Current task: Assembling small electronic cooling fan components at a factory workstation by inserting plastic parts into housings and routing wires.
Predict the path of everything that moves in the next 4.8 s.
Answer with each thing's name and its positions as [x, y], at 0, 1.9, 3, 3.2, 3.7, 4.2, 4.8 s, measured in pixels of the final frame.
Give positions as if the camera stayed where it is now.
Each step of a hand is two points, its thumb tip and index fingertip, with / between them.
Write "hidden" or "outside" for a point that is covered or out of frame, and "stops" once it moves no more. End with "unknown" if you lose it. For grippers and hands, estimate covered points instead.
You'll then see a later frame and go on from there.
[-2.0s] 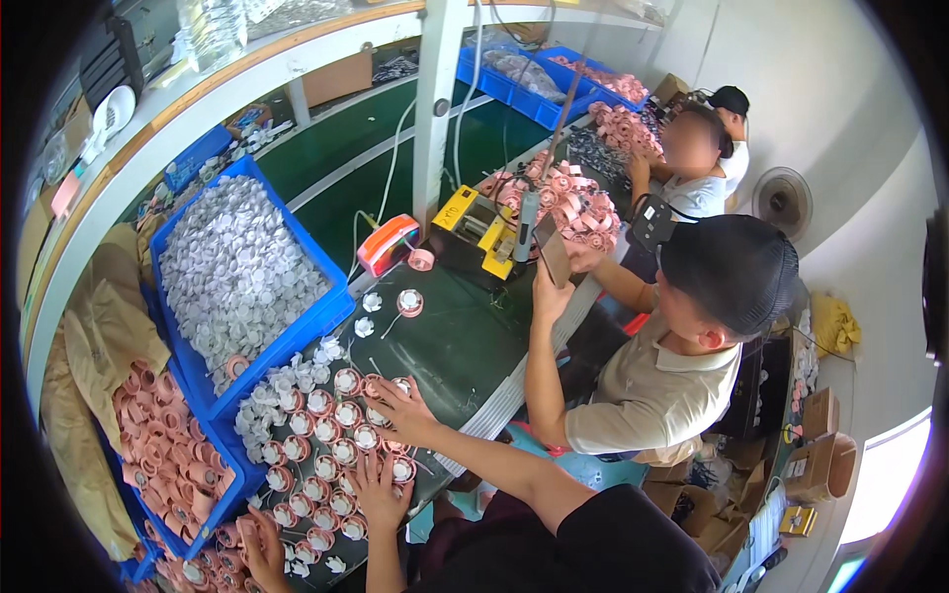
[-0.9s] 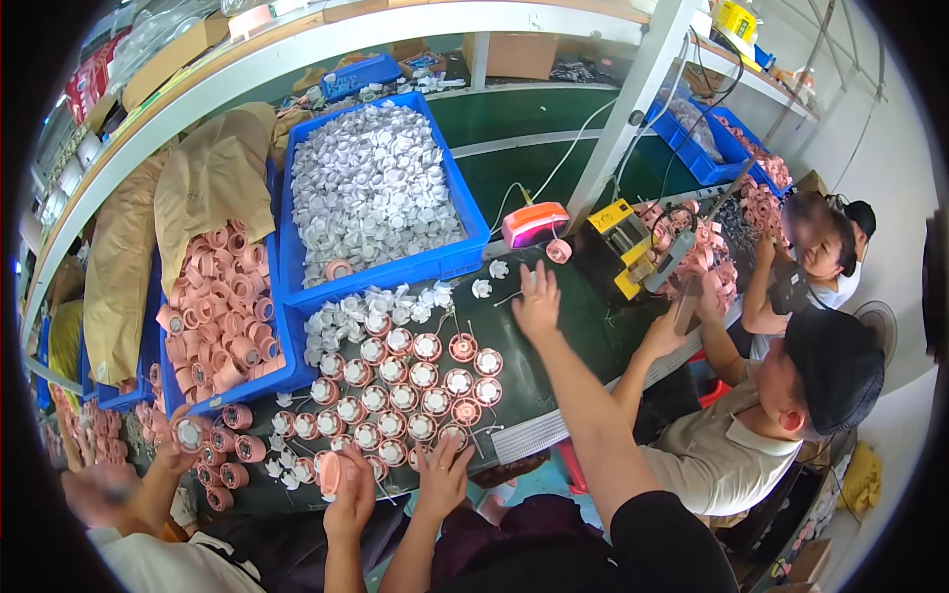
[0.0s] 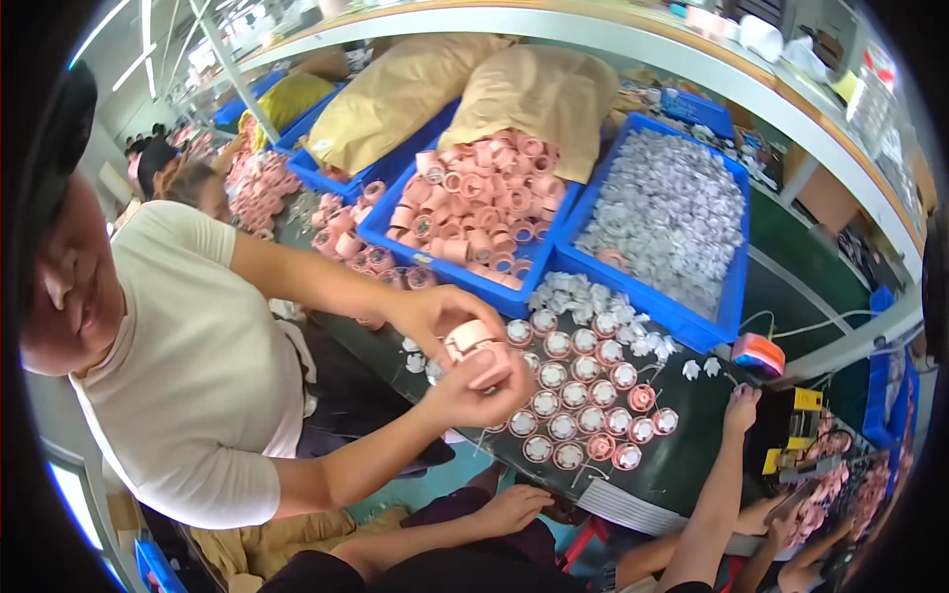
pink housing with white fan: hidden hidden [579, 413] [583, 416] [585, 425] [610, 453] hidden
pink ring housing: [746, 390] hidden [608, 435] [611, 433] [609, 440] [633, 458] hidden
left hand: [536, 512]/[549, 501] [512, 457]/[530, 445] [564, 422]/[580, 392] [566, 427]/[581, 397] [569, 439]/[578, 408] [605, 481]/[612, 440] [622, 478]/[639, 466]
right hand: [732, 391]/[743, 383] [687, 367]/[694, 365] [626, 419]/[613, 407] [605, 427]/[609, 407] [598, 431]/[609, 413] [623, 446]/[622, 435] [629, 475]/[640, 468]

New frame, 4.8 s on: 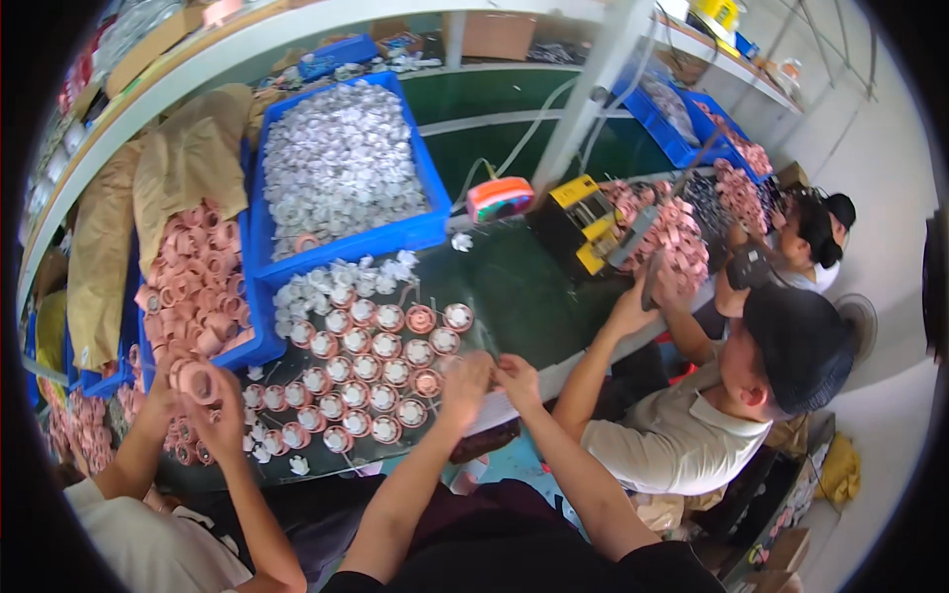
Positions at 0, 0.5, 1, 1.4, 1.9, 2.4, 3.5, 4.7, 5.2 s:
left hand: [482, 381]/[485, 361] [471, 484]/[471, 476] [466, 546]/[460, 543] [521, 560]/[520, 557] [501, 560]/[488, 551] [192, 356]/[164, 334] [455, 395]/[446, 383] [455, 414]/[428, 402] [464, 418]/[434, 404]
right hand: [490, 372]/[495, 358] [510, 436]/[510, 430] [477, 479]/[476, 475] [494, 487]/[492, 482] [523, 516]/[532, 509] [457, 464]/[456, 451] [484, 393]/[491, 385] [478, 410]/[480, 405] [474, 416]/[491, 400]

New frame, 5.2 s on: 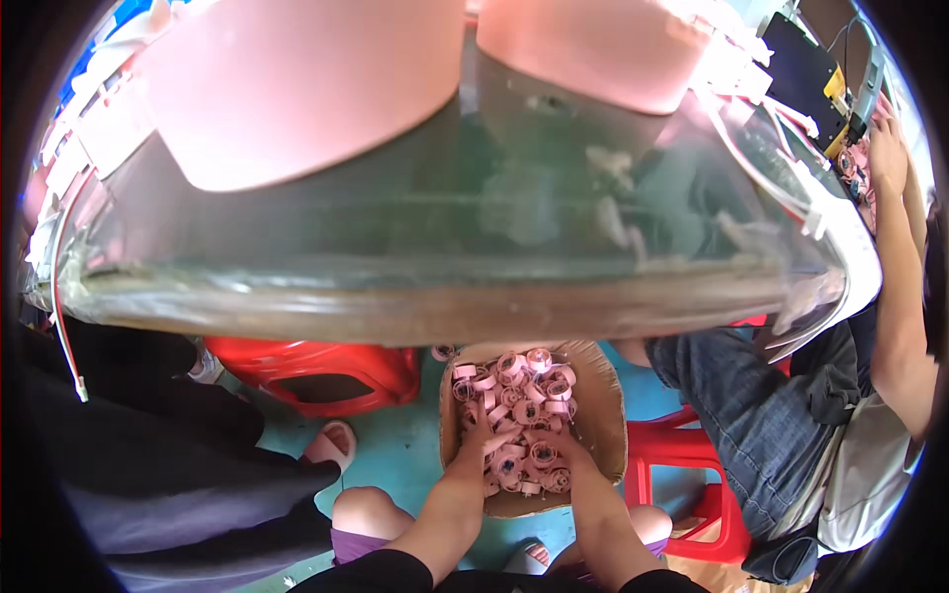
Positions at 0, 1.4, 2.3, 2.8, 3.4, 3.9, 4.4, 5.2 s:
cardboard box of pink housings: [529, 427] [529, 427] [529, 427] [529, 427] [529, 427] [529, 427] [529, 427] [544, 410]
bunch of pink wired housings: [522, 449] [533, 459] [686, 533] [776, 188] [746, 118] [738, 112] [738, 112] hidden
group of pink housings with white fans: [458, 4] [458, 4] [458, 4] [458, 4] [458, 4] outside outside hidden
left hand: [516, 434]/[473, 400] [545, 422]/[534, 410] [771, 584]/[791, 537] [861, 135]/[845, 94] [761, 73]/[767, 33] [673, 157]/[691, 112] [710, 129]/[745, 51] [418, 581]/[414, 578]
right hand: [532, 434]/[559, 417] [556, 415]/[546, 417] [746, 581]/[745, 510] [847, 142]/[812, 140] [794, 104]/[796, 105] [654, 82]/[642, 72] [822, 273]/[829, 233] [473, 350]/[489, 348]

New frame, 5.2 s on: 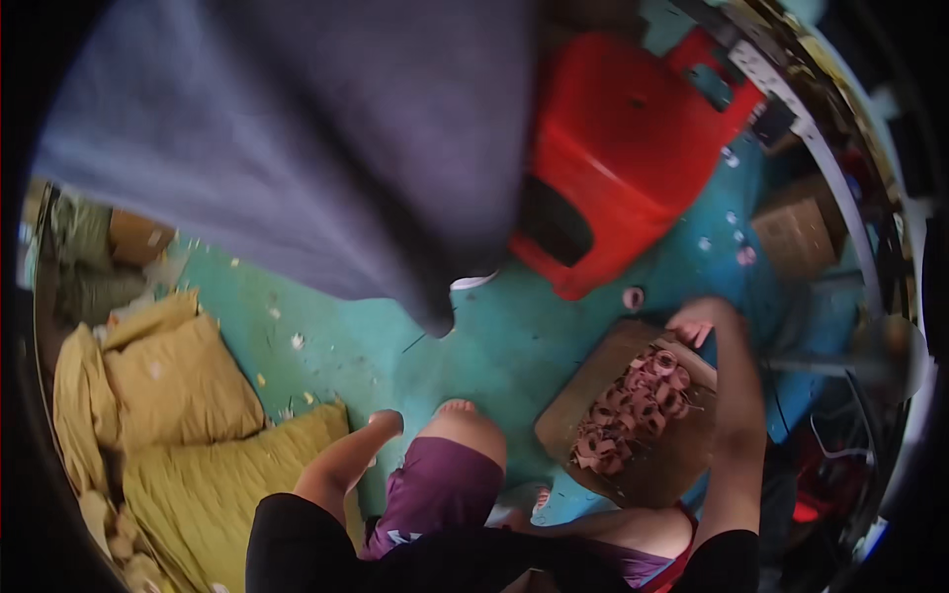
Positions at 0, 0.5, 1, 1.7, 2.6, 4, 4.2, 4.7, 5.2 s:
cardboard box of pink housings: [635, 415] [645, 417] [645, 417] [645, 417] [637, 412] [625, 411] [656, 411] [672, 421] [704, 488]
pink wired housing: [633, 298] hidden hidden hidden hidden [705, 328] [725, 357] [640, 401] hidden
left hand: [395, 433]/[392, 427] [433, 446]/[415, 440] [433, 431]/[431, 428] [450, 398]/[451, 396] [604, 420]/[580, 407] [539, 373]/[541, 360] [575, 350]/[574, 341] [563, 348]/[571, 331] [591, 373]/[596, 338]
right hand: [659, 327]/[670, 338] [630, 307]/[640, 287] [624, 308]/[626, 304] [677, 355]/[684, 354] [698, 339]/[702, 342] [707, 326]/[704, 312] [742, 354]/[722, 339] [620, 414]/[635, 409] [595, 398]/[632, 399]

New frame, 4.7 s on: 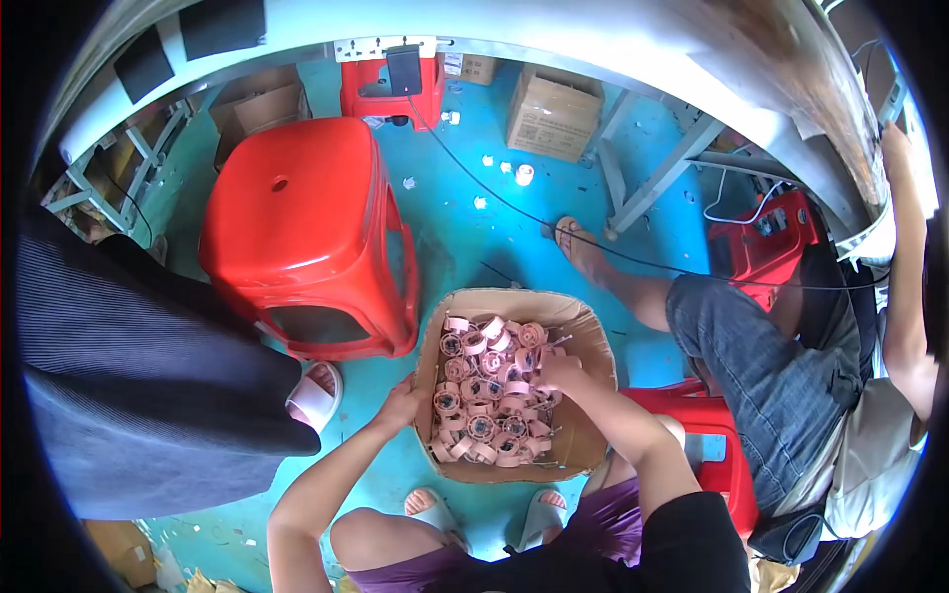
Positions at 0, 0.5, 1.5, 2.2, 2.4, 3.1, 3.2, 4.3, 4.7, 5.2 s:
cardboard box of pink housings: [512, 385] [593, 428] stops
bunch of pink wired housings: hidden [487, 375] [486, 397] [489, 430] [501, 444] [832, 304] [842, 169] [718, 16] [750, 49] [750, 49]
left hand: [428, 391]/[428, 371] [489, 379]/[468, 350] [484, 337]/[470, 319] [483, 388]/[470, 376] [501, 410]/[493, 396] unknown
right hand: [538, 385]/[549, 369] [514, 391]/[546, 361] [516, 347]/[510, 337] [512, 387]/[504, 385] [526, 410]/[528, 386] unknown

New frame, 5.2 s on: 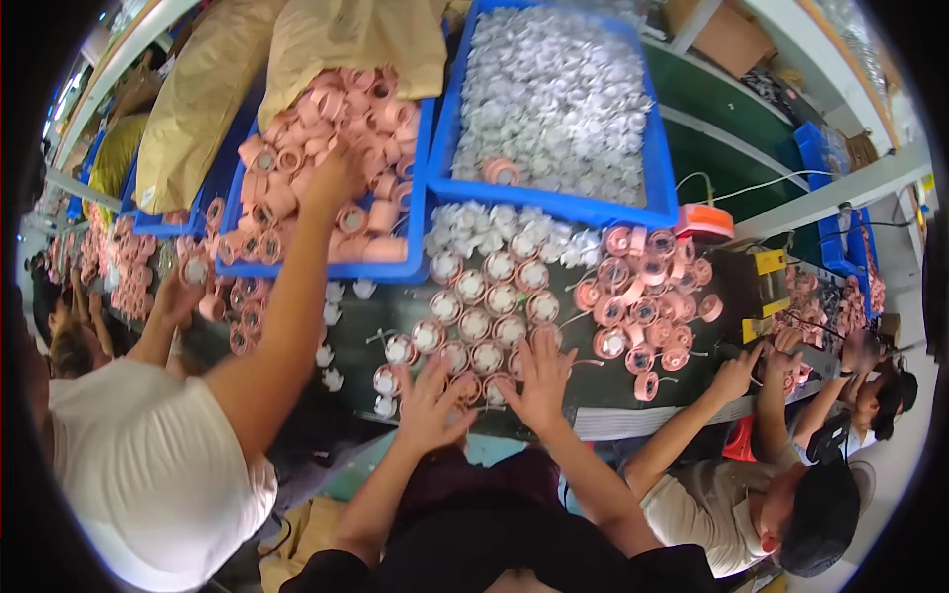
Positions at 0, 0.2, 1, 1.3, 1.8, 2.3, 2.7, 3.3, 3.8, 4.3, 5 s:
group of pink housings with white fans: [474, 326] [473, 336] [437, 334] [439, 325] [427, 330] [436, 333] stops
pink housing with white fan: hidden hidden hidden hidden [481, 380] [478, 395] [478, 395] [478, 390] [478, 396] [534, 379] [529, 399]
pink housing with white fan: hidden [503, 279] [503, 279] [503, 279] [552, 275] [584, 360] hidden hidden hidden hidden hidden
pink housing with white fan: [611, 342] [611, 342] [611, 342] [611, 342] [611, 342] [611, 342] [611, 342] [595, 358] [499, 378] stops
pink ring housing: hidden hidden hidden hidden hidden hidden [605, 309] [605, 309] [596, 312] [567, 400] [549, 429]
left hand: [471, 411]/[472, 376] [455, 440]/[449, 408] [442, 405]/[426, 375] [516, 402]/[515, 369] [472, 396]/[474, 370] [457, 417]/[463, 401] [531, 401]/[538, 376] [473, 412]/[473, 396] [478, 398]/[479, 379] [522, 382]/[524, 362] [516, 407]/[520, 379]
right hand: [494, 389]/[517, 346] [483, 422]/[480, 380] [491, 362]/[498, 322] [508, 325]/[517, 289] [538, 282]/[542, 269] [566, 339]/[551, 331] [540, 387]/[531, 374] [577, 356]/[589, 344] [583, 324]/[604, 295] [540, 412]/[573, 364] [527, 427]/[557, 387]

